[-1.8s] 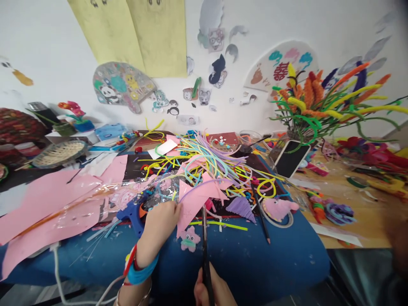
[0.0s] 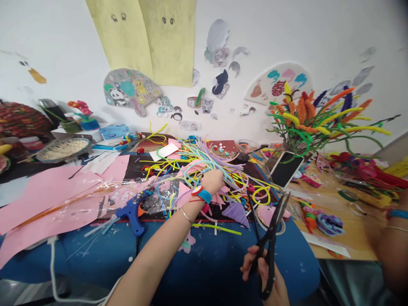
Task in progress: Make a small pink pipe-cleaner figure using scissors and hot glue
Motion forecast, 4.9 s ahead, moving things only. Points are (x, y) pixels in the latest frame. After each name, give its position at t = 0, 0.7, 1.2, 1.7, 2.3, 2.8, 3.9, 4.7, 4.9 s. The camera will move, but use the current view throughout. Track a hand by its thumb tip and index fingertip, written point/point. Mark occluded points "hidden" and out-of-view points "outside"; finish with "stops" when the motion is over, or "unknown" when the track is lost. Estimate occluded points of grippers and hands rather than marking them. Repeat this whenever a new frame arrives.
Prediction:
black scissors: (269, 238) (233, 199) (230, 204) stops
blue hot glue gun: (131, 212) (131, 212) (131, 212) (128, 210) (133, 213) (207, 265) (205, 258) (191, 255) (190, 255)
small pink pipe-cleaner figure: (187, 243) (187, 243) (187, 243) (187, 243) (187, 243) (187, 243) (182, 244) (164, 222) (164, 221)
left hand: (225, 183)/(222, 178) (175, 203)/(180, 211) (131, 250)/(135, 260) (118, 252)/(125, 241) (106, 223)/(112, 225) (158, 243)/(158, 245) (174, 246)/(173, 254) (158, 228)/(159, 228) (157, 228)/(158, 227)
right hand: (259, 255)/(251, 251) (238, 205)/(243, 199) (173, 235)/(167, 230) (126, 223)/(138, 210) (126, 226)/(135, 213) (206, 277)/(187, 271) (184, 255)/(186, 250) (175, 260)/(185, 256) (176, 257)/(185, 254)

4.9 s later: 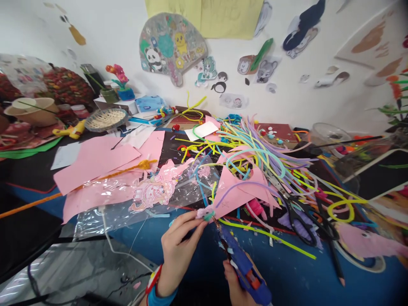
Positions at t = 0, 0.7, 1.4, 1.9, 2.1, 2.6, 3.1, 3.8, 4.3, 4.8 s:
blue hot glue gun: (242, 264) (241, 265) (239, 266) (237, 268) (236, 267) (235, 265) (183, 190) (176, 200) stops
small pink pipe-cleaner figure: (207, 213) (206, 213) (204, 209) (206, 210) (206, 210) (195, 206) (130, 206) (177, 208) (171, 211) (185, 220)
left hand: (202, 223)/(204, 223) (202, 222)/(205, 222) (198, 220)/(199, 219) (199, 221)/(201, 219) (199, 221)/(201, 219) (187, 215)/(188, 215) (125, 221)/(126, 219) (162, 220)/(170, 213) (152, 227)/(165, 218) (171, 244)/(176, 232)
right hand: (225, 263)/(231, 257) (223, 263)/(229, 254) (225, 264)/(228, 268) (223, 265)/(227, 272) (223, 264)/(227, 271) (223, 265)/(227, 273) (173, 204)/(190, 197) (169, 234)/(164, 229) (161, 240)/(158, 233) (209, 273)/(200, 278)

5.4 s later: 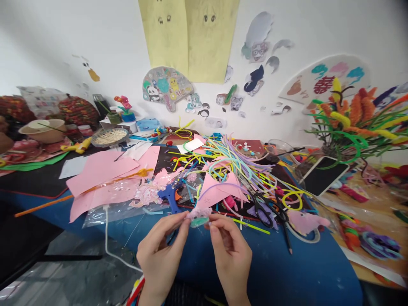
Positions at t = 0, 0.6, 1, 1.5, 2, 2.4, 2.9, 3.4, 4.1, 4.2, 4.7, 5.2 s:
small pink pipe-cleaner figure: (200, 218) (201, 219) (200, 222) (201, 223) (198, 224) (202, 225) (206, 214) (215, 217) (210, 207) (212, 203) (213, 200) (220, 210)
left hand: (185, 222)/(186, 215) (188, 225)/(189, 222) (186, 230)/(189, 228) (186, 233)/(188, 232) (184, 230)/(186, 226) (193, 224)/(196, 218) (200, 213)/(200, 208) (209, 217)/(203, 216) (204, 212)/(198, 213) (206, 208)/(199, 211) (208, 202)/(198, 206) (212, 217)/(201, 218)
right hand: (213, 227)/(210, 228) (213, 230)/(210, 229) (209, 230)/(207, 228) (206, 228)/(210, 229) (207, 228)/(210, 227) (231, 234)/(225, 232) (246, 225)/(245, 224) (227, 238)/(224, 239) (224, 234)/(221, 234) (217, 234)/(214, 234) (214, 232)/(212, 239) (234, 228)/(231, 231)

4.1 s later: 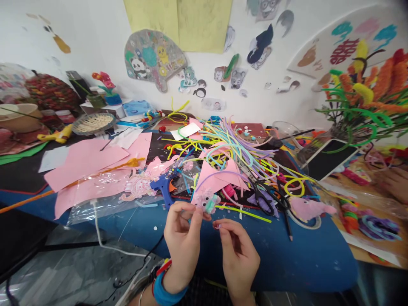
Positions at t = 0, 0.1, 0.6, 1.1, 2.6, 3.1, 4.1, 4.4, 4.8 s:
small pink pipe-cleaner figure: (207, 201) (209, 197) (211, 194) (219, 205) (223, 213) (224, 215) (218, 224) (224, 222) (232, 227)
left hand: (200, 207)/(194, 209) (203, 203)/(195, 207) (205, 196)/(194, 201) (209, 213)/(196, 216) (214, 222)/(200, 228) (218, 227)/(203, 233) (208, 221)/(196, 222) (200, 219)/(190, 220) (189, 221)/(182, 224)
right hand: (223, 229)/(219, 229) (216, 229)/(212, 230) (212, 227)/(209, 234) (235, 224)/(232, 228) (229, 224)/(239, 219) (229, 221)/(238, 218) (226, 228)/(224, 222) (234, 227)/(232, 223) (242, 234)/(240, 229)

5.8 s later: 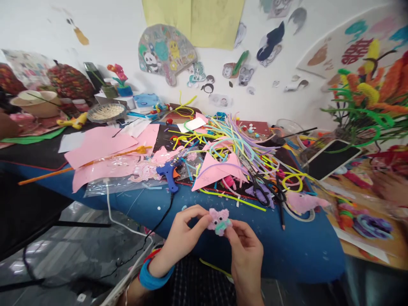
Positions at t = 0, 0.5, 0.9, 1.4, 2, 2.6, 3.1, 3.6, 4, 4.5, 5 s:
blue hot glue gun: (167, 171) (167, 171) (167, 171) (167, 171) (167, 171) (167, 171) (167, 171) (167, 171) (166, 170) (178, 174) (192, 183)
small pink pipe-cleaner figure: (219, 222) (214, 220) (212, 220) (212, 222) (213, 221) (215, 225) (203, 227) (181, 211) (157, 195) (144, 184) (155, 176)
left hand: (212, 215)/(213, 226) (212, 220)/(212, 226) (211, 218)/(206, 234) (209, 217)/(207, 235) (215, 233)/(211, 232) (191, 220)/(199, 226) (206, 224)/(199, 229) (180, 211)/(177, 205) (155, 199)/(151, 198) (143, 186)/(139, 185) (154, 177)/(149, 177)
right hand: (226, 226)/(226, 224) (223, 224)/(223, 225) (218, 222)/(221, 223) (216, 224)/(221, 227) (219, 227)/(231, 235) (225, 235)/(226, 233) (218, 257)/(209, 249) (201, 231)/(189, 226) (170, 182)/(175, 175) (178, 183)/(180, 174) (188, 186)/(175, 181)

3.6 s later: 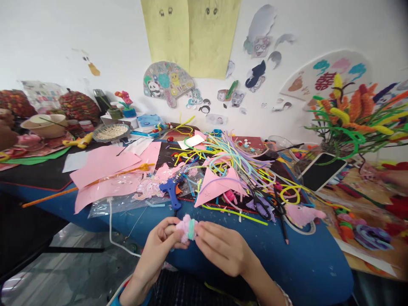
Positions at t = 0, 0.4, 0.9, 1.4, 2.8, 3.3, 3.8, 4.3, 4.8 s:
blue hot glue gun: (170, 188) (168, 187) (180, 190) (194, 198) (200, 211) (199, 211) (200, 218) stops
small pink pipe-cleaner figure: (187, 229) (163, 213) (150, 202) (160, 194) (167, 197) (166, 197) (159, 195) stops
left hand: (185, 228)/(182, 222) (161, 217)/(157, 216) (150, 204)/(144, 203) (160, 194)/(154, 195) (163, 205)/(159, 200) (162, 205)/(158, 200) (157, 201)/(150, 199) stops
right hand: (208, 248)/(195, 243) (174, 199)/(178, 191) (182, 199)/(183, 191) (192, 202)/(179, 198) (208, 225)/(191, 230) (204, 224)/(189, 228) (204, 233)/(188, 235) (202, 231)/(188, 233) (198, 232)/(187, 234)

